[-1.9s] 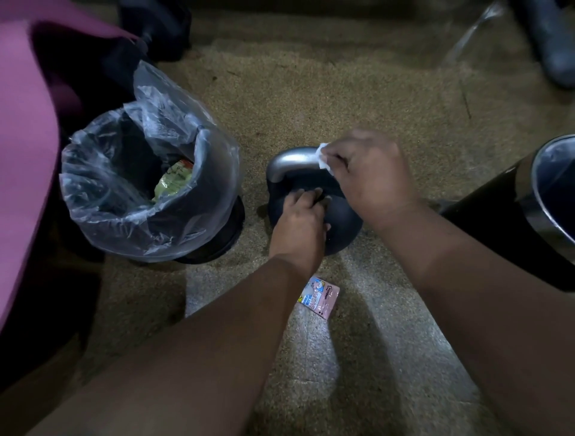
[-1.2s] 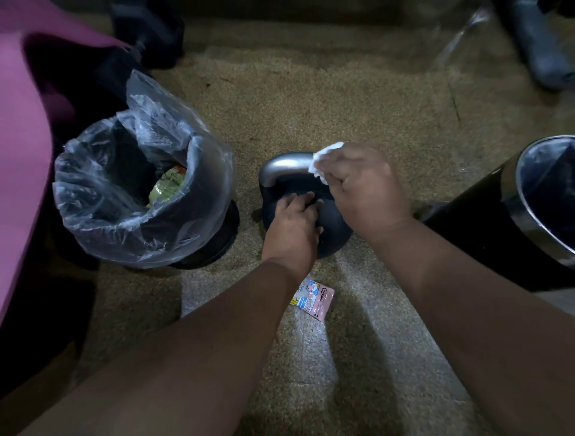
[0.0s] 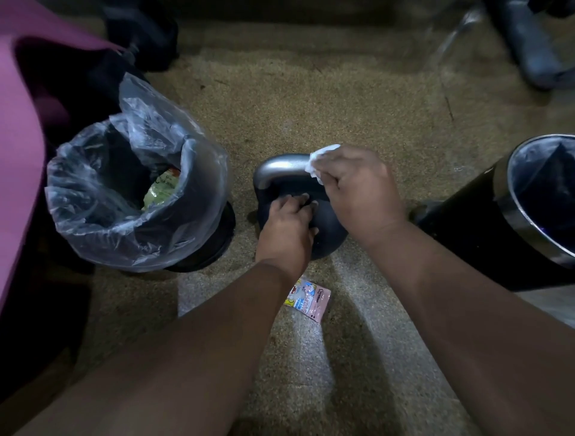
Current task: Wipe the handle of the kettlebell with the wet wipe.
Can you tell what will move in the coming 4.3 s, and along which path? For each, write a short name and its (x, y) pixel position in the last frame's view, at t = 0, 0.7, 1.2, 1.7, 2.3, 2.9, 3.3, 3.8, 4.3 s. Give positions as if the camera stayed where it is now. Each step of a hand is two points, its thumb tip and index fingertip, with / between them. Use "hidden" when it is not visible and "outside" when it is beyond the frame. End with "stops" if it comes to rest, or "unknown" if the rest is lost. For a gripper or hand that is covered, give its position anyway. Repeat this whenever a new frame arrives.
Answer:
right hand: (320, 170)/(312, 171) (318, 161)/(312, 161) (323, 166)/(315, 162) (323, 161)/(316, 159) (327, 164)/(318, 157) (323, 166)/(316, 164) (325, 175)/(316, 169) (327, 164)/(318, 162) (324, 169)/(319, 162)

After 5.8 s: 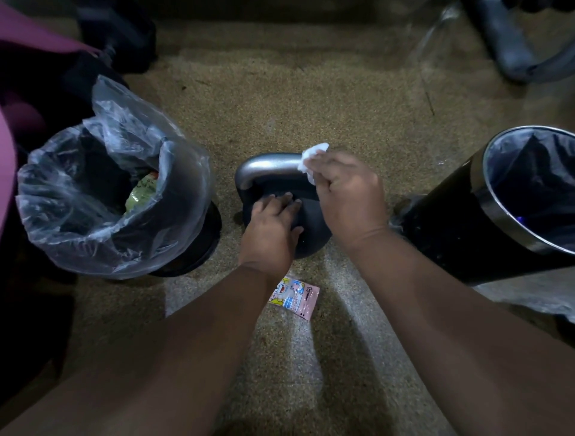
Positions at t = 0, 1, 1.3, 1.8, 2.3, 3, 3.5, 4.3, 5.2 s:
right hand: (315, 169)/(306, 164) (317, 159)/(309, 155) (315, 159)/(308, 155) (317, 168)/(308, 164) (318, 168)/(311, 164) (316, 166)/(309, 162) (320, 170)/(311, 165) (321, 158)/(311, 155) (327, 164)/(320, 159)

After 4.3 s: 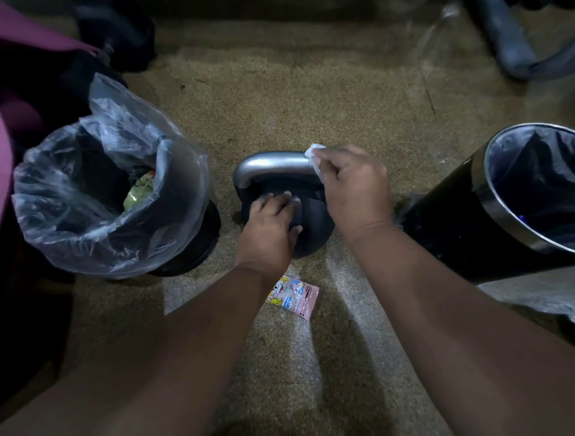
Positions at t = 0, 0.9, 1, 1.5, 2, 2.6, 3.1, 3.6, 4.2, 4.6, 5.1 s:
white wet wipe: (314, 156) (319, 161) (323, 162) stops
right hand: (319, 156)/(310, 154) (326, 162)/(319, 157) (328, 169)/(321, 163) (328, 158)/(323, 152) (326, 169)/(320, 162) (326, 170)/(320, 162) (327, 169)/(321, 161) (331, 163)/(326, 155) (334, 161)/(328, 154) (332, 169)/(326, 162) (332, 162)/(325, 155)

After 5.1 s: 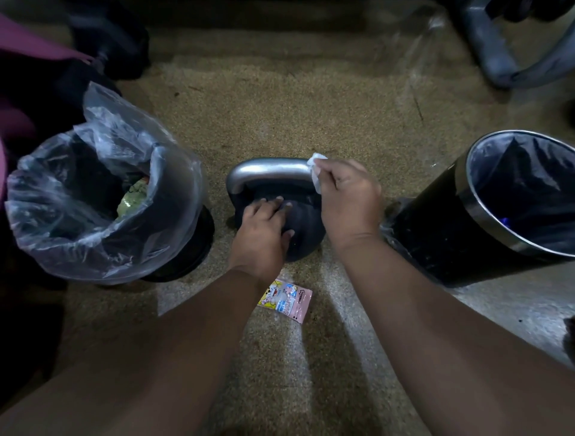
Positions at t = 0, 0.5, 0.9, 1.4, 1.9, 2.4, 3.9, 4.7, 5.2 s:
white wet wipe: (314, 168) (314, 169) (318, 170) (319, 173) (320, 173) (320, 172) (323, 174) stops
right hand: (321, 168)/(315, 161) (318, 177)/(312, 169) (325, 174)/(316, 166) (324, 179)/(316, 172) (324, 177)/(318, 169) (327, 171)/(320, 163) (329, 177)/(324, 167) (327, 183)/(321, 174) (329, 180)/(325, 170)

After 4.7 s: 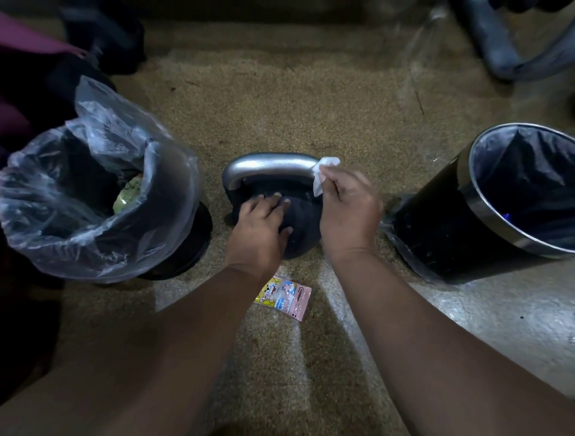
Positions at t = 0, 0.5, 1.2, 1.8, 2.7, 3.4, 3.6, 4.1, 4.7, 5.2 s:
right hand: (325, 178)/(319, 169) (327, 175)/(323, 165) (327, 179)/(323, 167) (326, 180)/(325, 168) (329, 182)/(328, 172) (331, 177)/(332, 164) (331, 179)/(331, 167) (327, 179)/(326, 166) (332, 185)/(329, 171) (333, 183)/(333, 172)

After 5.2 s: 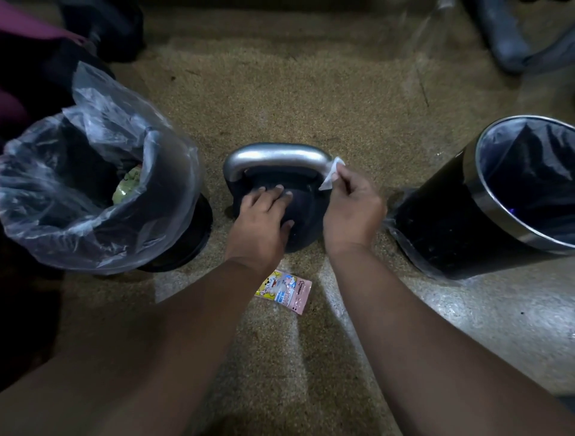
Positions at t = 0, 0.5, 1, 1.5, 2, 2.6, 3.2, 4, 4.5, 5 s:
white wet wipe: (332, 173) (333, 179) (333, 179) (334, 181) (334, 178) (331, 183) (334, 179) (335, 179) (333, 184) (333, 185)
right hand: (337, 176)/(336, 165) (338, 179)/(339, 170) (338, 178)/(338, 170) (340, 178)/(337, 177) (344, 173)/(342, 165) (341, 177)/(338, 174) (341, 177)/(340, 170) (343, 171)/(338, 166) (344, 176)/(339, 171) (343, 177)/(339, 173)

